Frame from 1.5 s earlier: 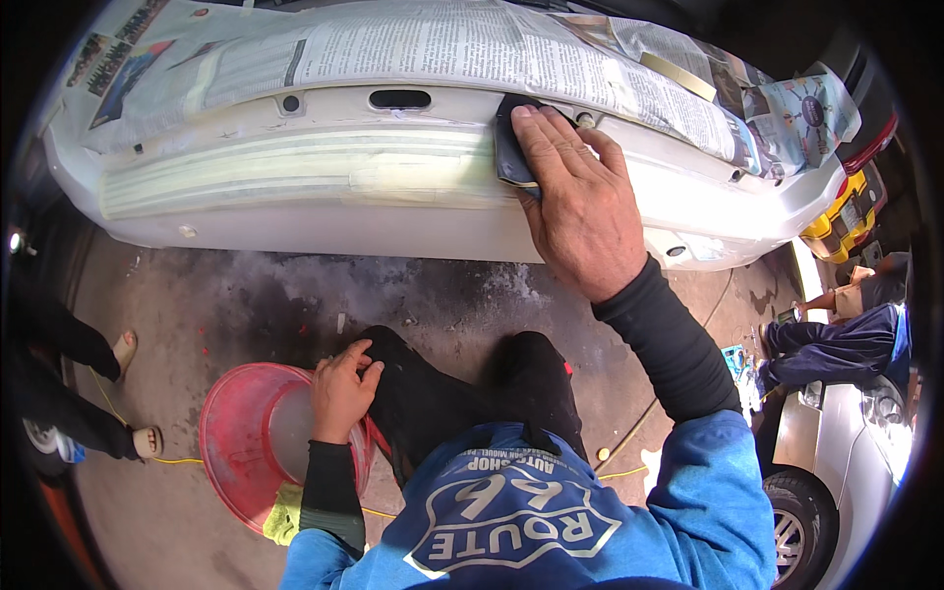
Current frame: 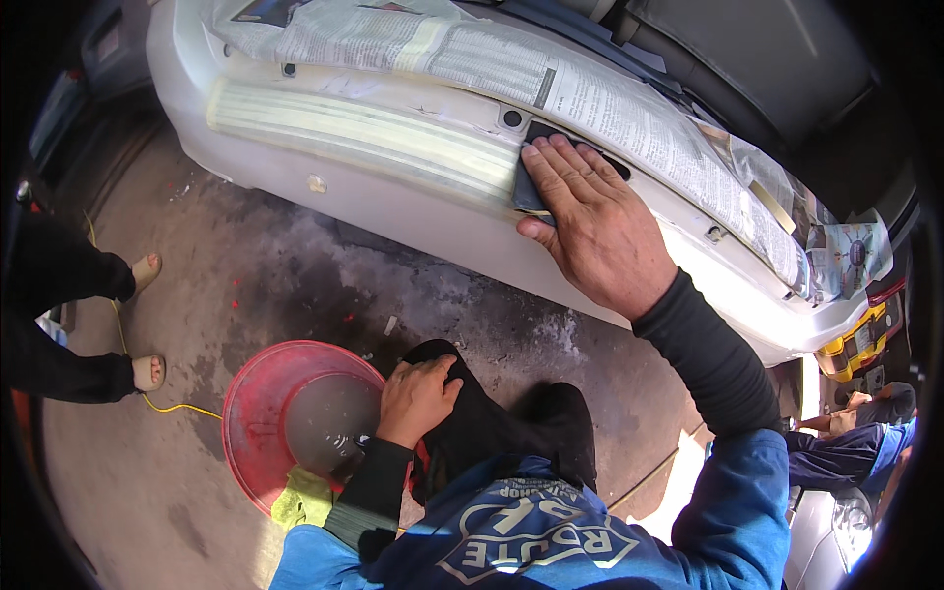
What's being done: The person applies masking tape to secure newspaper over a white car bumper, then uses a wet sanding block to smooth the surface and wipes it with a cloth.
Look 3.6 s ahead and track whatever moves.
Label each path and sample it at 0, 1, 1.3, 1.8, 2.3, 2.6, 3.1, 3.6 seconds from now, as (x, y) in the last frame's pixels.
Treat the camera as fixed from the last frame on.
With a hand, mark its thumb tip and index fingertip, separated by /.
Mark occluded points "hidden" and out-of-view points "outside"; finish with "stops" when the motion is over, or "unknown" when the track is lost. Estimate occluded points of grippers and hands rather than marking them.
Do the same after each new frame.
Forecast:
dark sandpaper-wrapped sanding block: (537, 170) (338, 114) (311, 100) (340, 100) (248, 145) (440, 387) (526, 398) (477, 357)
left hand: (455, 382)/(452, 358) (309, 293)/(298, 285) (278, 326)/(267, 318) (279, 324)/(268, 319) (276, 320)/(266, 316) (245, 284)/(236, 264) (181, 156)/(195, 110) (470, 426)/(484, 355)
right hand: (525, 221)/(541, 147) (372, 146)/(416, 102) (309, 142)/(339, 88) (296, 126)/(331, 84) (266, 182)/(248, 128) (435, 402)/(430, 379) (521, 397)/(533, 397) (480, 349)/(447, 357)

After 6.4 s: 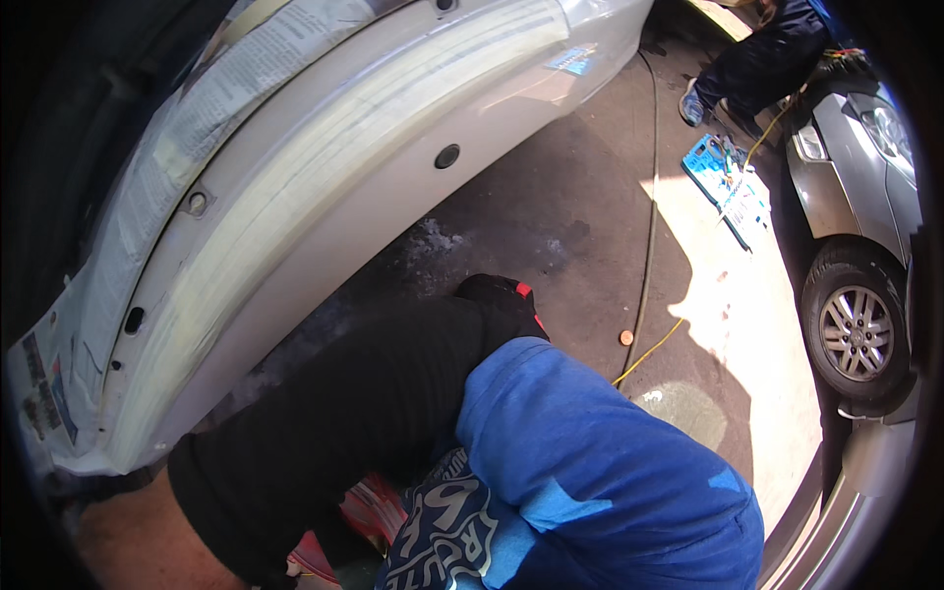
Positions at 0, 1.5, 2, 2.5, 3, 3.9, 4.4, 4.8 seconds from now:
dark sandpaper-wrapped sanding block: hidden (102, 393) (96, 423) (128, 444) (163, 463) (291, 480) (357, 457) (345, 458)
left hand: (272, 442)/(272, 437) (259, 468)/(259, 462) (258, 472)/(256, 465) (260, 471)/(256, 463) (261, 466)/(257, 457) (258, 469)/(253, 461) (169, 479)/(140, 471) (167, 484)/(146, 476)

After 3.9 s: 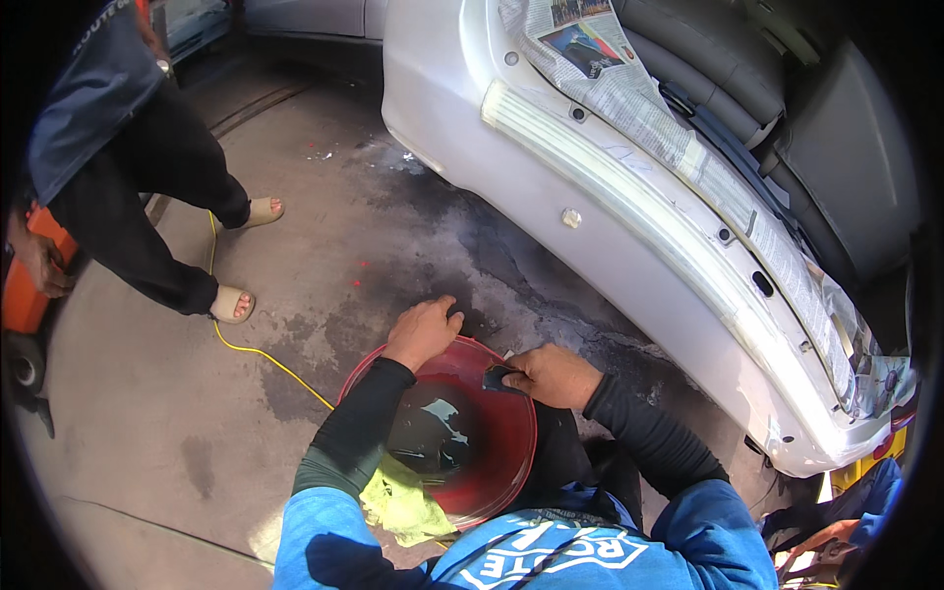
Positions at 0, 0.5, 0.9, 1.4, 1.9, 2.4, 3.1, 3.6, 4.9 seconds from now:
dark sandpaper-wrapped sanding block: (501, 379) (546, 443) (554, 436) (619, 183) (542, 95) (518, 75) (529, 105) (539, 99) (541, 103)
left hand: (457, 314)/(448, 300) (434, 180)/(434, 129) (424, 174)/(421, 136) (411, 292)/(397, 300) (414, 294)/(407, 296) (411, 296)/(405, 296) (413, 295)/(407, 294) (411, 295)/(407, 295) (406, 304)/(400, 296)
right hand: (509, 385)/(508, 376) (552, 455)/(543, 438) (562, 438)/(553, 414) (625, 197)/(636, 176) (551, 81)/(550, 78) (515, 62)/(516, 67) (552, 114)/(548, 101) (555, 111)/(561, 111) (545, 106)/(551, 108)

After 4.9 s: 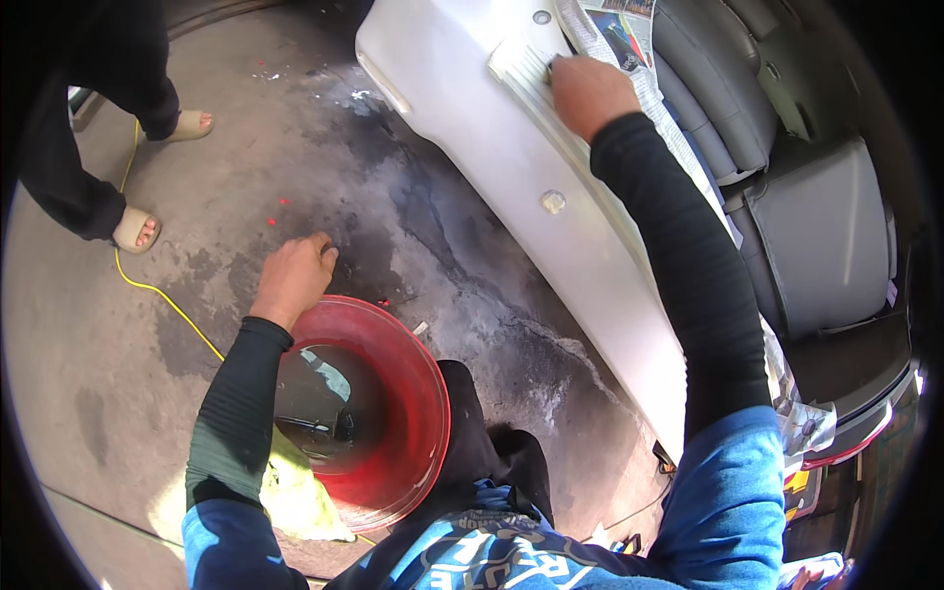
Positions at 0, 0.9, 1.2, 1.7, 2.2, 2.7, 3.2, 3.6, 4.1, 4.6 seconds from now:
dark sandpaper-wrapped sanding block: (553, 68) (536, 51) (520, 39) (517, 30) (576, 2) (532, 23) (549, 51) (556, 59) (566, 70) (576, 81)
right hand: (557, 72)/(559, 76) (542, 47)/(544, 53) (532, 43)/(532, 49) (533, 40)/(533, 48) (590, 10)/(590, 9) (550, 19)/(546, 6) (553, 40)/(555, 33) (573, 60)/(570, 59) (569, 50)/(557, 46) (594, 82)/(597, 79)

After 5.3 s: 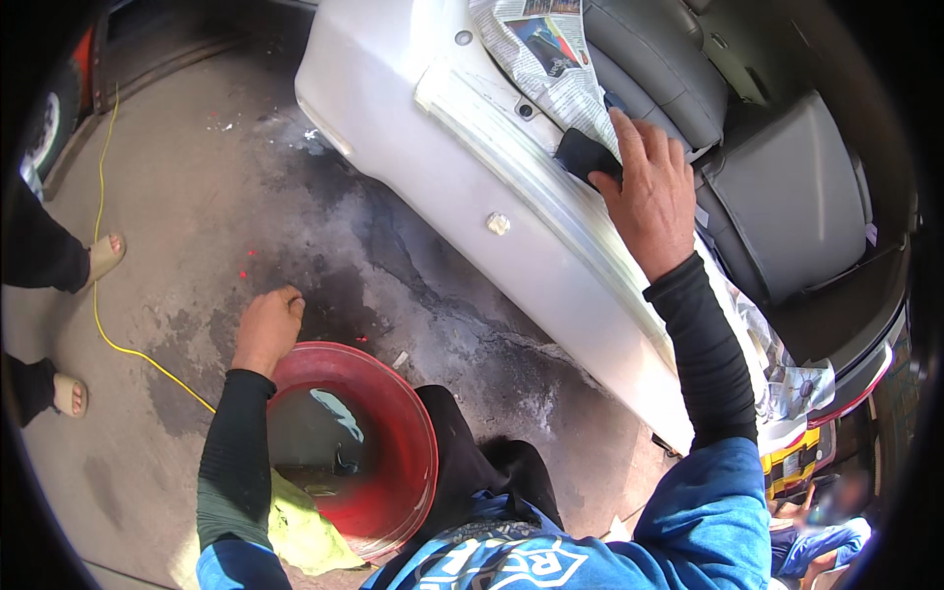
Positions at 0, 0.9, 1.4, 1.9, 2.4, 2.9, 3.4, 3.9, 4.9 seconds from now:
dark sandpaper-wrapped sanding block: (586, 156) (564, 170) (525, 132) (567, 173) (587, 182) (548, 164) (592, 204) (585, 214) (664, 293)
left hand: (297, 301)/(295, 295) (298, 302)/(296, 298) (295, 303)/(293, 298) (294, 303)/(292, 298) (295, 303)/(292, 295) (289, 302)/(286, 294) (284, 303)/(280, 294) (274, 295)/(270, 285) (280, 295)/(269, 292)
right hand: (605, 165)/(614, 127) (575, 180)/(576, 164) (547, 156)/(552, 153) (571, 172)/(574, 165) (607, 203)/(604, 182) (579, 186)/(578, 169) (616, 231)/(619, 204) (611, 248)/(614, 226) (668, 306)/(668, 280)

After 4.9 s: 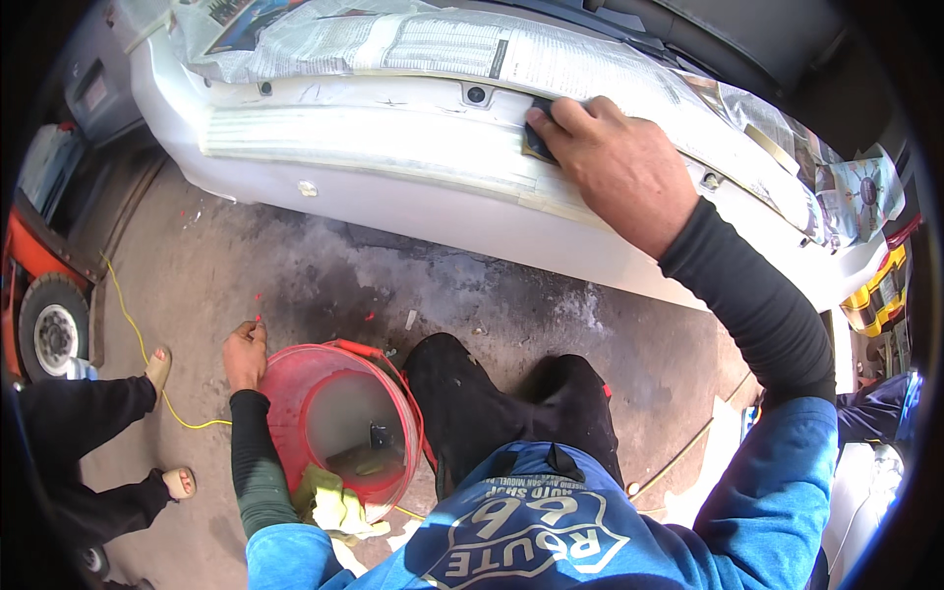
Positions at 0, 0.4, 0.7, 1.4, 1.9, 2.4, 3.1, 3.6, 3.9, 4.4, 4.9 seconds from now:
dark sandpaper-wrapped sanding block: (540, 131) (500, 126) (525, 123) (560, 134) (602, 155) (710, 214) (716, 209) (785, 244) (759, 233) (761, 312) (793, 290)
left hand: (259, 326)/(255, 327) (259, 324)/(255, 323) (260, 324)/(255, 323) (253, 325)/(250, 326) (250, 327)/(248, 331) (255, 315)/(249, 312) (291, 317)/(281, 315) (289, 320)/(281, 318) (299, 295)/(299, 291) (688, 175)/(712, 178) (704, 234)/(720, 227)
right hand: (556, 143)/(536, 111) (536, 136)/(521, 114) (552, 138)/(535, 117) (579, 155)/(578, 139) (644, 178)/(622, 131) (727, 239)/(710, 188) (724, 230)/(716, 193) (785, 251)/(779, 215) (766, 249)/(759, 208) (757, 333)/(764, 298) (789, 311)/(799, 291)

